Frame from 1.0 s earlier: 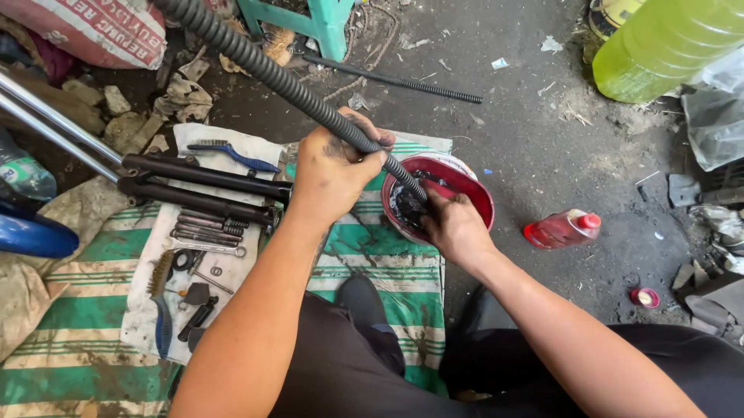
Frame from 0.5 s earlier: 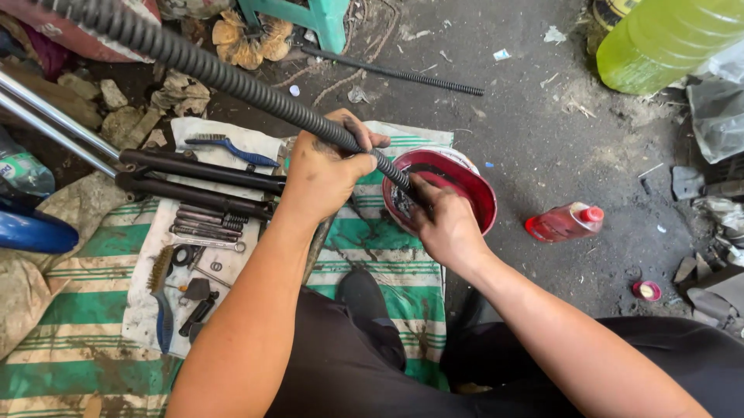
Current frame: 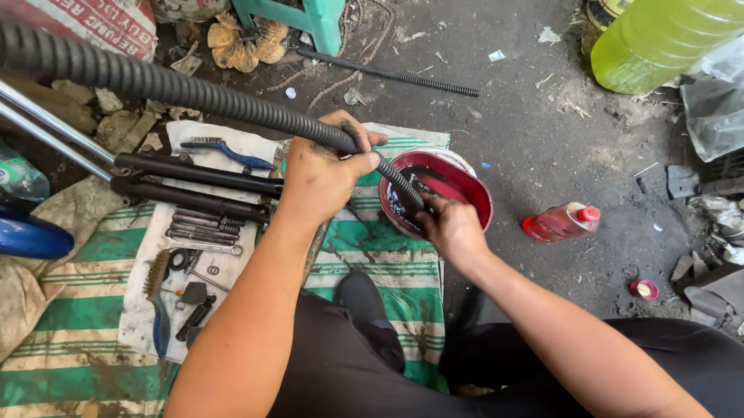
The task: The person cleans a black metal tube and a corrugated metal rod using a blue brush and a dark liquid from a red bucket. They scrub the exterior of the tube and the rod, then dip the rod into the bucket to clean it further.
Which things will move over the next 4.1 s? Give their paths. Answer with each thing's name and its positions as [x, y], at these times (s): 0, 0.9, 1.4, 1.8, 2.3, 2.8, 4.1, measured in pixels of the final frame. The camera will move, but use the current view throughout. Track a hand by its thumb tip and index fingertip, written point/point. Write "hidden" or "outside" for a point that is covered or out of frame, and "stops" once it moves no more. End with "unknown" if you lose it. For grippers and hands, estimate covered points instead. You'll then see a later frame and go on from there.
long black coil spring (corrugated rod): [244, 108] [245, 130] [250, 121] [253, 129] [258, 116] [252, 114] [256, 103]
left hand: [380, 157]/[370, 152] [367, 159]/[358, 148] [367, 155]/[359, 141] [370, 157]/[361, 143] [369, 156]/[351, 144] [358, 154]/[343, 143] [378, 161]/[366, 147]
right hand: [419, 216]/[419, 192] [409, 202]/[404, 180] [406, 213]/[405, 175] [412, 230]/[420, 191] [410, 200]/[409, 185] [440, 210]/[442, 218] [397, 207]/[397, 175]

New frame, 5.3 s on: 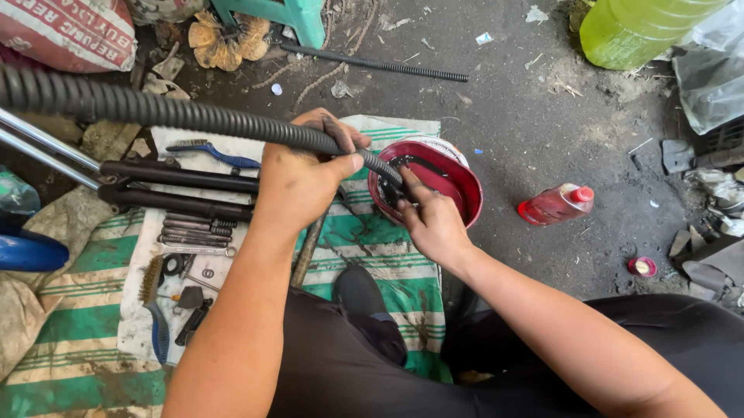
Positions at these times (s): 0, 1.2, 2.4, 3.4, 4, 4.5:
long black coil spring (corrugated rod): [238, 125] [251, 112] [270, 98] [259, 119] [248, 112] [268, 101]
left hand: [362, 158]/[351, 154] [366, 153]/[358, 136] [376, 149]/[361, 131] [374, 148]/[363, 140] [371, 156]/[363, 145] [359, 155]/[349, 143]
right hand: [401, 201]/[399, 167] [415, 187]/[411, 178] [405, 196]/[404, 183] [406, 214]/[406, 174] [441, 197]/[439, 200] [437, 193]/[438, 196]

